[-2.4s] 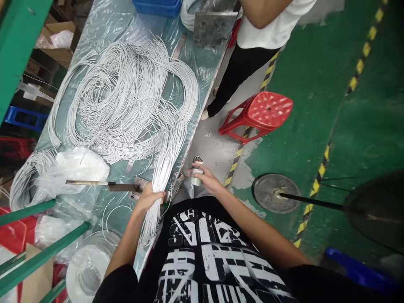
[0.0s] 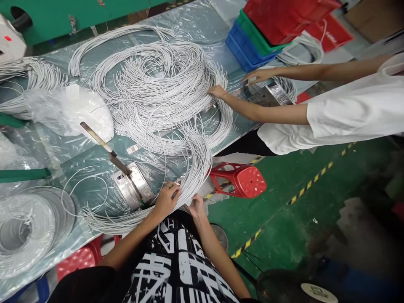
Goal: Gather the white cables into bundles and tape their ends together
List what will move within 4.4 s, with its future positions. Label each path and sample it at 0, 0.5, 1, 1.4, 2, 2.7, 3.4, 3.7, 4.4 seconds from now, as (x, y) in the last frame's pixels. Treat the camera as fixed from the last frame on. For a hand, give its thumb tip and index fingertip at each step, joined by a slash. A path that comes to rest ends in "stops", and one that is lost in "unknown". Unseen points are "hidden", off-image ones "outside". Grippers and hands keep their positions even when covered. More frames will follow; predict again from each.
bundle of white cables: (187, 190) (188, 187) (190, 181) (189, 183) (190, 185) (188, 184) (186, 185) (186, 185) (184, 188)
small roll of clear tape: hidden hidden (189, 204) (188, 201) (189, 199) (176, 188) (171, 185) (171, 185) (176, 185)
left hand: (179, 191)/(181, 194) (171, 202)/(183, 189) (172, 201)/(184, 189) (179, 206)/(184, 191) (189, 204)/(186, 196) (178, 194)/(173, 188) (175, 189)/(168, 184) (174, 188)/(168, 182) (179, 196)/(175, 186)

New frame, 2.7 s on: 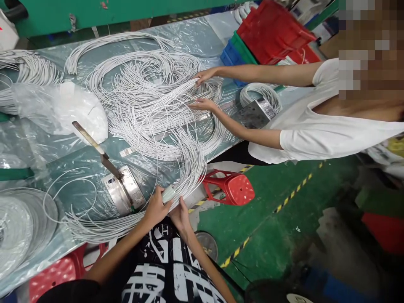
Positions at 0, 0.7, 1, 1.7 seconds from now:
left hand: (169, 200)/(165, 194) (168, 196)/(160, 189) (166, 195)/(160, 188) (170, 203)/(167, 192)

